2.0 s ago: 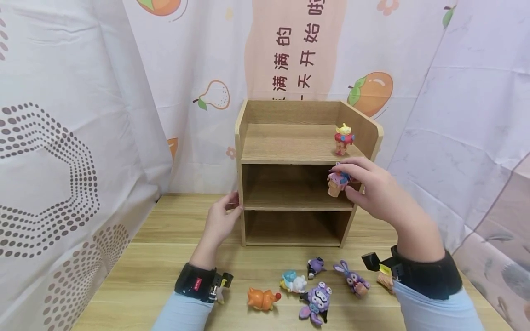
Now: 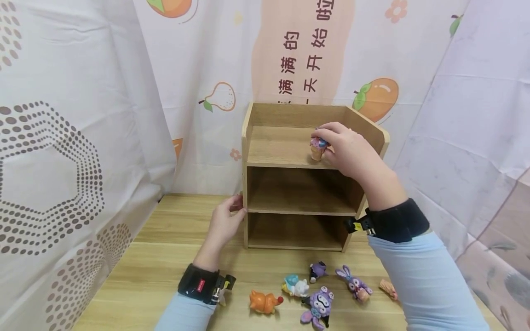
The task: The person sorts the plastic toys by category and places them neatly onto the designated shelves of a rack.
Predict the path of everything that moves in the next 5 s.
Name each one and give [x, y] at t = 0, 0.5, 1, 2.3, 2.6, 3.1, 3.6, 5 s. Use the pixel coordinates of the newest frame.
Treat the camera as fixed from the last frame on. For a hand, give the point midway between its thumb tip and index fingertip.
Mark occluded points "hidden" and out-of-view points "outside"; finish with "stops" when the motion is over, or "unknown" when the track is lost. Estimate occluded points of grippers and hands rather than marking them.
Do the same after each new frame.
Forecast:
right hand: [324, 143] [326, 141] [329, 135] [328, 139] [326, 139] [326, 139] [327, 139] [357, 169]

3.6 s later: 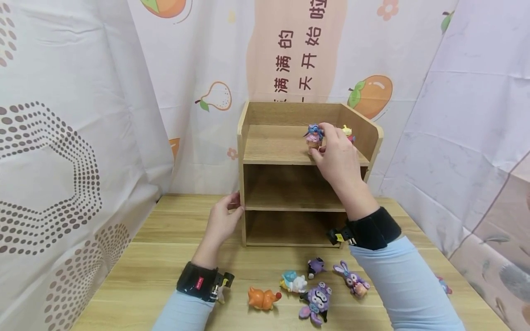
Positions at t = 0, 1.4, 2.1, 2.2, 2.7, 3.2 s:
right hand: [321, 136] [351, 165] [380, 183] [383, 186] [402, 202] [419, 222]

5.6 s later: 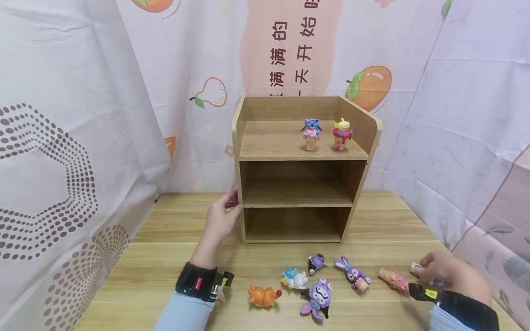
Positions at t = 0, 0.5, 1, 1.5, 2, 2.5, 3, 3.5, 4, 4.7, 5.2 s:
blue and white ice cream cone toy with red cherry: hidden hidden hidden [417, 246] [418, 239] [419, 231] [418, 223] [412, 219] [402, 218] [394, 217] [383, 215]

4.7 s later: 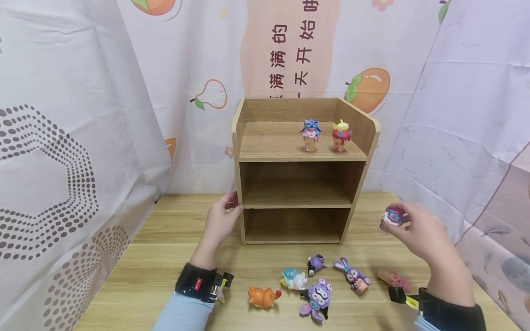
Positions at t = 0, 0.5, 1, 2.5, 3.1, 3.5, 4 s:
blue and white ice cream cone toy with red cherry: [393, 218] [382, 216] [373, 215] [329, 222] [323, 224] [321, 219] [319, 208]
right hand: [393, 220] [385, 216] [377, 215] [333, 222] [327, 223] [325, 218] [322, 207]

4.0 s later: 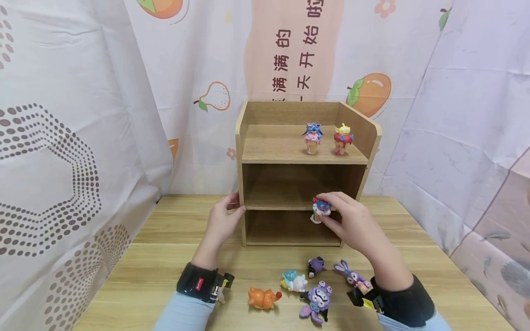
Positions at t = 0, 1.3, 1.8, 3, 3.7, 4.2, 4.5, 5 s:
blue and white ice cream cone toy with red cherry: [320, 210] [314, 167] [311, 152] [291, 140] stops
right hand: [324, 209] [319, 165] [314, 150] [293, 135] [292, 135] [292, 134] [293, 134] [296, 133]

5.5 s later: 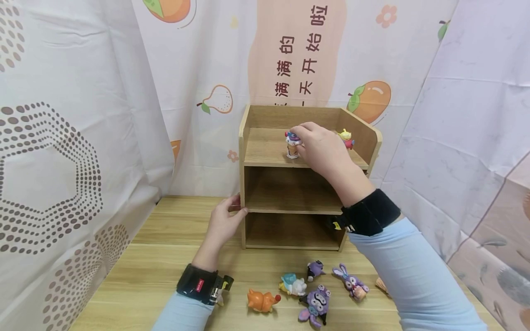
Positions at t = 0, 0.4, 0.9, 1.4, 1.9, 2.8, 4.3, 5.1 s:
right hand: [299, 137] [300, 137] [304, 136] [313, 143] [326, 157] [360, 188] [383, 254] [389, 276]

